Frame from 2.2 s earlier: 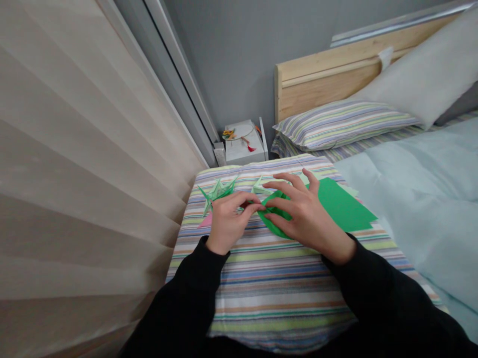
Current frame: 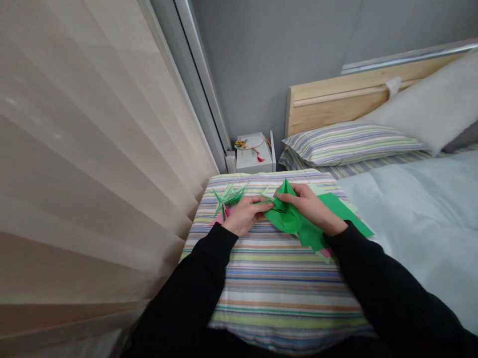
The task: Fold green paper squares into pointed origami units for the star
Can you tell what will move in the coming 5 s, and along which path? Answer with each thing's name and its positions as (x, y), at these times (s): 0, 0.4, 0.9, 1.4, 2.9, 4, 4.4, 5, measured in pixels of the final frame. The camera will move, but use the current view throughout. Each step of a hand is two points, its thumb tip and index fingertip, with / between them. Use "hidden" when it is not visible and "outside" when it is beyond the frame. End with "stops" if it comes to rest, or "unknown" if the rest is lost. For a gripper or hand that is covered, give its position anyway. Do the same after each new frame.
green creased origami paper: (284, 209) (283, 211) (281, 211) (281, 208) (275, 194) (267, 191) stops
left hand: (278, 205)/(271, 207) (277, 208)/(265, 209) (277, 206)/(262, 206) (271, 200)/(264, 201) (255, 186)/(249, 189) (245, 183)/(241, 184) (249, 184)/(244, 184) (259, 192)/(256, 183)
right hand: (275, 196)/(276, 200) (276, 204)/(276, 201) (274, 202)/(276, 198) (275, 198)/(275, 194) (296, 176)/(296, 188) (293, 179)/(294, 168) (286, 189)/(284, 186) (282, 192)/(281, 180)

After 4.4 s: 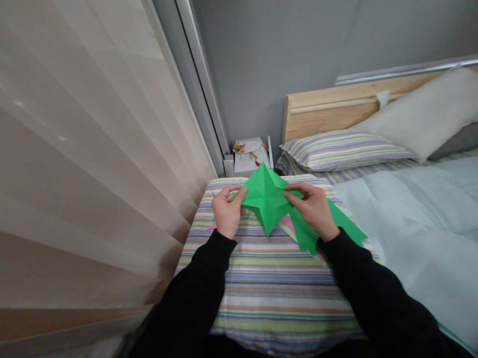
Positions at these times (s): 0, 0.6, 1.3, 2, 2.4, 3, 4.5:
green creased origami paper: (267, 197) (268, 196) (267, 199) (268, 206) (275, 231) (271, 238) (269, 213)
left hand: (248, 188)/(244, 188) (259, 196)/(255, 188) (258, 196)/(256, 190) (261, 199)/(260, 198) (271, 218)/(270, 218) (268, 217)/(268, 218) (261, 201)/(253, 200)
right hand: (284, 193)/(282, 191) (281, 196)/(280, 184) (279, 197)/(280, 182) (279, 195)/(280, 197) (281, 206)/(275, 201) (277, 222)/(274, 217) (281, 205)/(281, 184)

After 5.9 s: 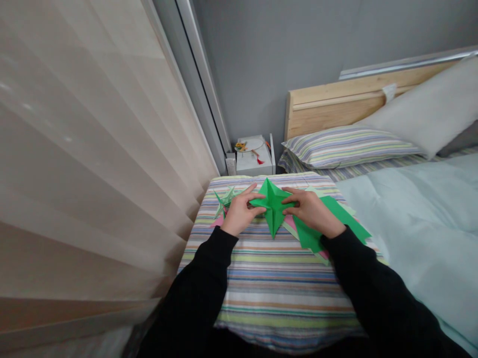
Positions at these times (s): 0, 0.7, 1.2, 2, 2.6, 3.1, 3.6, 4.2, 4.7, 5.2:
green creased origami paper: (272, 205) (272, 202) (270, 206) (272, 205) (273, 193) (267, 196) (269, 191) (267, 194) (269, 194) (266, 197)
left hand: (265, 210)/(266, 199) (262, 201)/(263, 199) (265, 206)/(267, 208) (267, 208)/(271, 209) (255, 188)/(258, 187) (263, 195)/(261, 196) (268, 198)/(263, 193) (265, 193)/(263, 191) (265, 196)/(260, 189) (268, 201)/(266, 185)
right hand: (284, 211)/(279, 207) (281, 203)/(277, 199) (279, 205)/(276, 210) (274, 208)/(274, 212) (280, 195)/(275, 198) (276, 199)/(269, 200) (277, 197)/(273, 199) (273, 197)/(278, 193) (275, 198)/(281, 187) (277, 206)/(276, 204)

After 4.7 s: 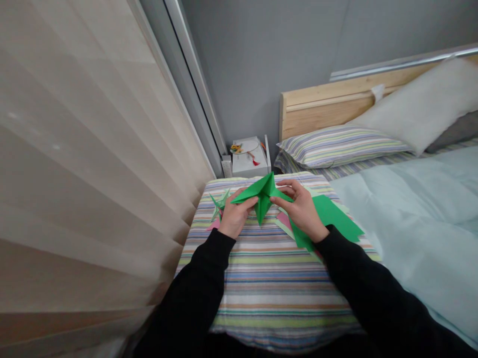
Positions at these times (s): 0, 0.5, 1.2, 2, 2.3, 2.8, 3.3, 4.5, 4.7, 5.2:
green creased origami paper: (264, 195) (261, 199) (265, 197) (265, 193) (271, 190) (267, 192) (272, 197) (267, 199) (267, 197) (264, 206)
left hand: (260, 198)/(255, 190) (263, 203)/(260, 186) (248, 187)/(251, 191) (248, 186)/(239, 180) (262, 197)/(247, 176) (260, 198)/(261, 196) (265, 200)/(262, 204) (259, 198)/(259, 192) (260, 197)/(260, 191) (263, 200)/(256, 190)
right hand: (270, 199)/(276, 188) (272, 207)/(271, 205) (276, 189)/(282, 192) (271, 199)/(277, 179) (275, 193)/(289, 182) (276, 190)/(280, 190) (279, 187)/(281, 188) (271, 203)/(267, 204) (272, 203)/(265, 200) (267, 206)/(269, 201)

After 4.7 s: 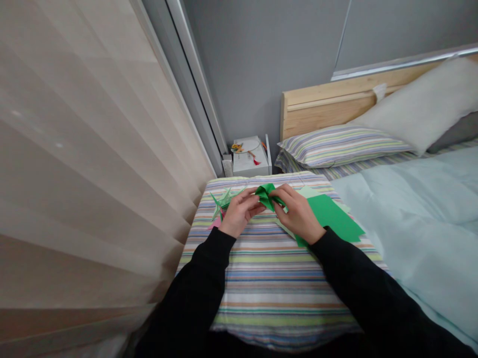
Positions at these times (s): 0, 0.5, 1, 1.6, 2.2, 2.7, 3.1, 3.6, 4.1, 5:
green creased origami paper: (267, 196) (264, 205) (263, 212) (261, 197) (265, 197) (257, 196) (263, 194) (268, 205) (252, 191) (258, 205)
left hand: (261, 197)/(261, 190) (264, 200)/(257, 189) (266, 202)/(263, 193) (269, 202)/(260, 202) (259, 197)/(259, 197) (252, 191)/(250, 192) (272, 202)/(268, 205) (275, 206)/(270, 213) (259, 195)/(258, 194) (256, 192)/(255, 196)
right hand: (273, 203)/(266, 200) (268, 205)/(270, 201) (266, 205)/(269, 208) (257, 195)/(261, 185) (262, 198)/(264, 195) (263, 197)/(264, 199) (261, 198)/(263, 200) (267, 188)/(274, 200) (260, 199)/(263, 200) (259, 201)/(261, 206)

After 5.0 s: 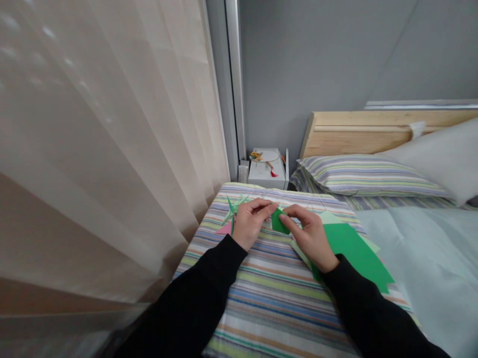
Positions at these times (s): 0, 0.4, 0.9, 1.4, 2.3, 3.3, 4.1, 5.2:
green creased origami paper: (279, 220) (281, 227) (278, 225) (280, 222) (287, 203) (296, 210) (291, 205) (281, 220)
left hand: (279, 205)/(276, 209) (283, 209)/(280, 215) (278, 206)/(276, 211) (283, 212)/(272, 218) (292, 219)/(282, 215) (291, 222)/(282, 222) (291, 216)/(282, 217) (282, 211)/(273, 219)
right hand: (280, 216)/(281, 222) (279, 217)/(280, 222) (270, 228)/(275, 234) (279, 215)/(281, 219) (284, 209)/(290, 215) (279, 214)/(282, 216) (278, 215)/(280, 213) (273, 220)/(285, 230)

